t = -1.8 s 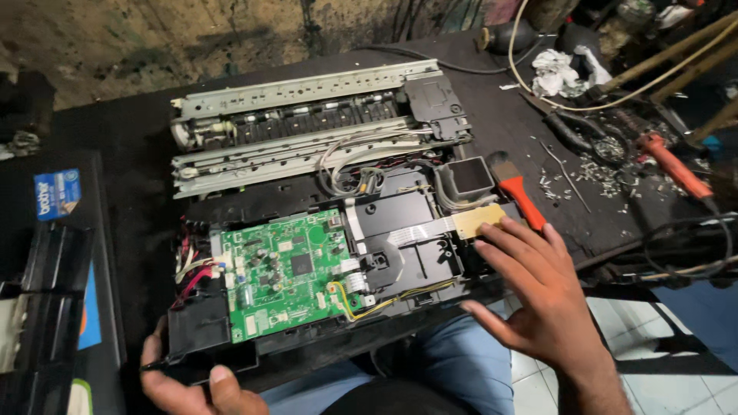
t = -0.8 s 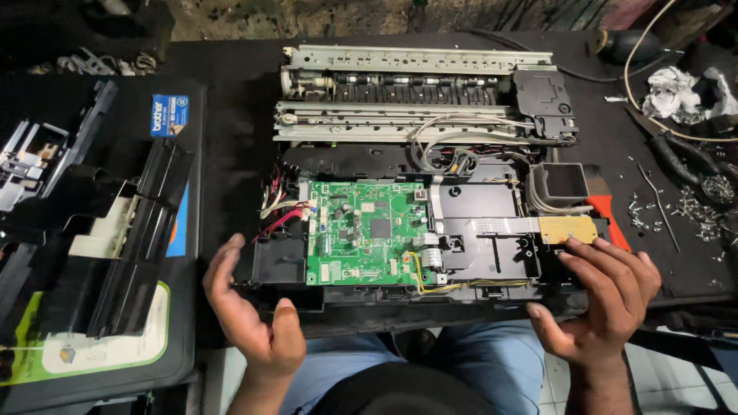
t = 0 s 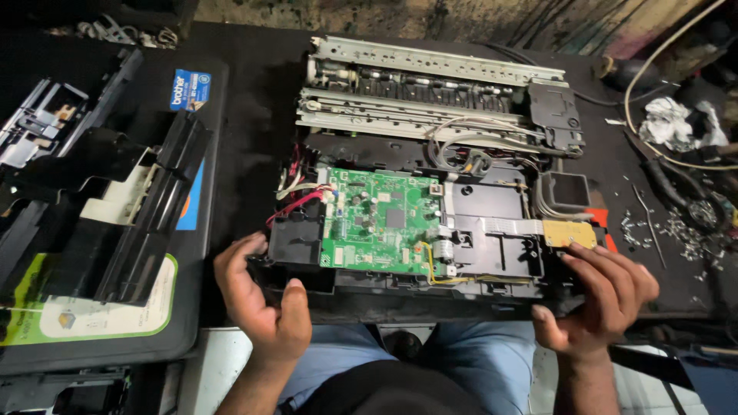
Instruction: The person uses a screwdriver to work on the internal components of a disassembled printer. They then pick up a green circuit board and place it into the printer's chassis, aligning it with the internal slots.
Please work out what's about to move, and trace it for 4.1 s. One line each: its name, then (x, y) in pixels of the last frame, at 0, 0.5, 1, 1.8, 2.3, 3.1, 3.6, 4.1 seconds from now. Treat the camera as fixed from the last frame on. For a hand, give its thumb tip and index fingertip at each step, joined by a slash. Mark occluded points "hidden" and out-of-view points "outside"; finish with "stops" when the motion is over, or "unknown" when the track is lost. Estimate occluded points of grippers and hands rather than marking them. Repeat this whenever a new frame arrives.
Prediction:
left hand: (291, 286)/(261, 241) (286, 283)/(259, 248) (287, 289)/(248, 245) (297, 299)/(264, 256) (282, 320)/(254, 329) (429, 285)/(425, 271) (435, 282)/(434, 269) (318, 293)/(334, 284)
right hand: (539, 306)/(565, 261) (548, 319)/(564, 264) (542, 308)/(572, 287) (446, 281)/(444, 255) (459, 321)/(454, 302) (445, 313)/(445, 291) (446, 315)/(447, 292) (442, 289)/(452, 272)

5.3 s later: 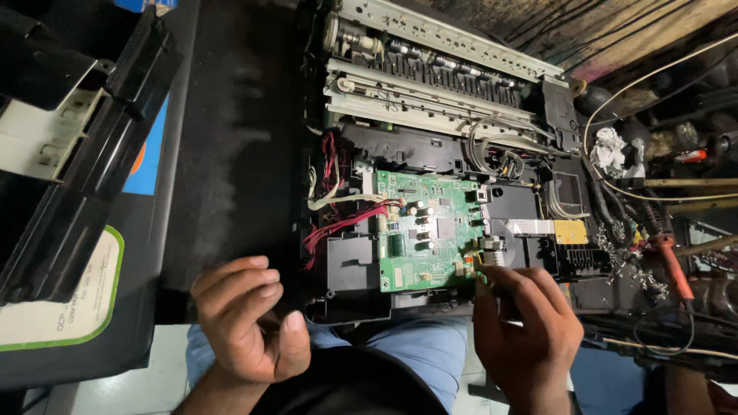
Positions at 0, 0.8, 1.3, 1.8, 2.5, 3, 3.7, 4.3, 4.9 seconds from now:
left hand: (292, 317)/(272, 289) (294, 316)/(278, 288) (297, 316)/(281, 289) (296, 316)/(284, 287) (292, 314)/(290, 285) (294, 313)/(287, 285) (294, 310)/(286, 279) (292, 304)/(278, 269) (292, 301)/(280, 268)
right hand: (485, 279)/(483, 275) (480, 278)/(477, 273) (487, 278)/(478, 270) (484, 275)/(476, 269) (478, 269)/(465, 264) (479, 272)/(469, 272) (478, 277)/(478, 270) (477, 266)/(471, 248) (478, 268)/(473, 252)

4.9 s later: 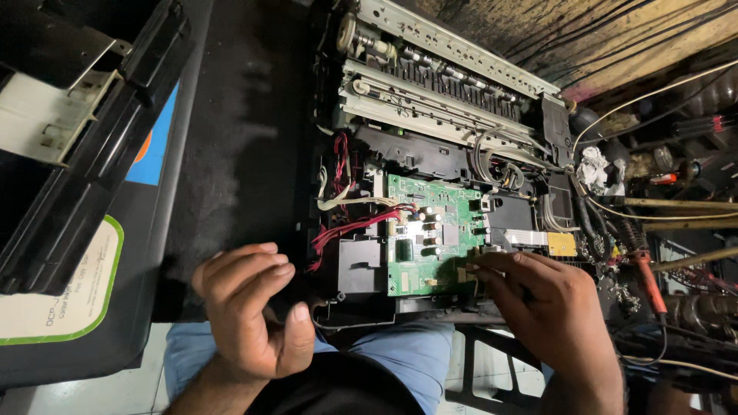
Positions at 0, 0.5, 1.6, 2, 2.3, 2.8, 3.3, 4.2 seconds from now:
left hand: (299, 307)/(287, 272) (300, 309)/(291, 270) (299, 310)/(293, 271) (299, 309)/(290, 273) (301, 307)/(292, 270) (292, 318)/(274, 266) (302, 334)/(275, 260) (299, 381)/(275, 334)
right hand: (482, 279)/(477, 262) (484, 279)/(480, 265) (482, 275)/(472, 260) (486, 273)/(476, 265) (483, 273)/(474, 263) (560, 318)/(567, 302) (547, 339)/(546, 336) (541, 347)/(538, 344)

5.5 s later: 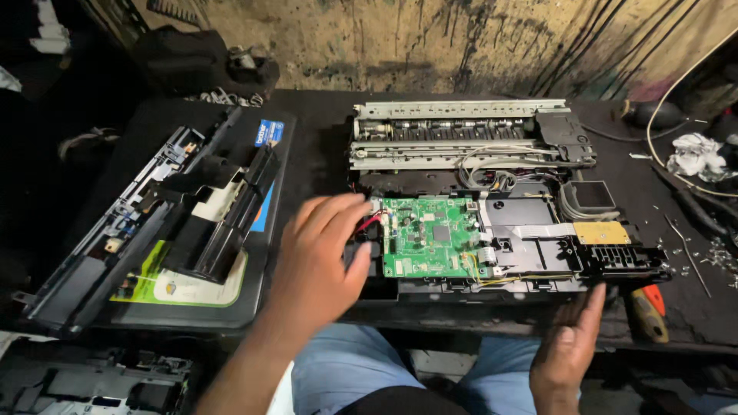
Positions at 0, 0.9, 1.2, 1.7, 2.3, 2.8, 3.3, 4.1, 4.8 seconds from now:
left hand: (364, 245)/(370, 206) (379, 223)/(381, 212) (371, 227)/(381, 218) (375, 226)/(385, 215) (383, 223)/(386, 214) (383, 223)/(387, 216) (382, 223)/(388, 217) (383, 226)/(385, 223) (378, 226)/(380, 219)
right hand: (573, 332)/(599, 292) (554, 338)/(591, 297) (552, 336)/(592, 297) (548, 335)/(593, 298) (540, 333)/(591, 298) (534, 331)/(589, 298) stops

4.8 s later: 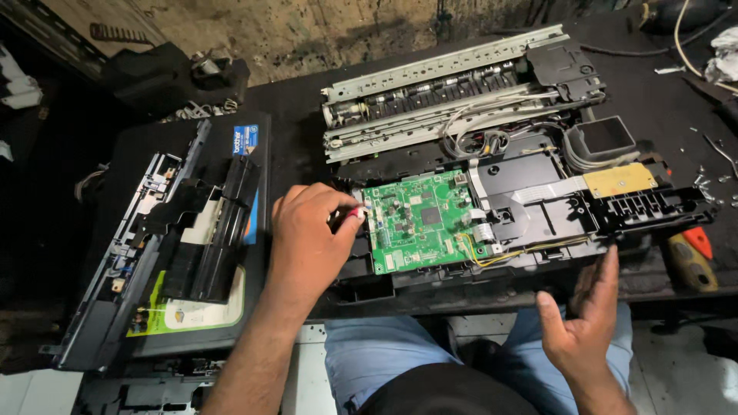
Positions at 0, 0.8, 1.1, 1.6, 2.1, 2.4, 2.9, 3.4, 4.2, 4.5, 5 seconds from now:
red wire bundle with white connector: (352, 212) (359, 223) (362, 221) (366, 222) (364, 221) (364, 219) hidden hidden hidden hidden (359, 227)
left hand: (358, 216)/(358, 209) (364, 231)/(361, 222) (365, 227)/(367, 220) (365, 228)/(371, 219) (367, 228)/(370, 218) (367, 228)/(370, 219) (363, 229)/(372, 221) (367, 230)/(371, 221) (365, 229)/(373, 227) (350, 237)/(374, 227) (355, 213)/(356, 195)

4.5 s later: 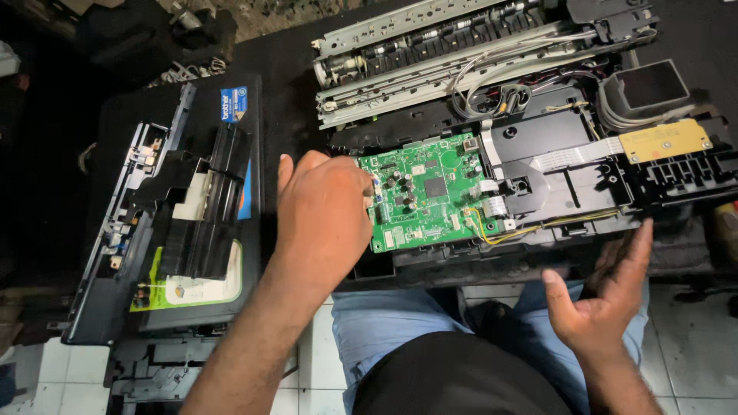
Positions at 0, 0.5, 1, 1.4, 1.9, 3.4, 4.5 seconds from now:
left hand: (348, 209)/(374, 197) (350, 184)/(351, 163) (363, 193)/(367, 180) (363, 192)/(369, 185) (362, 195)/(369, 192) (371, 196)/(367, 195) (373, 203)/(372, 199)

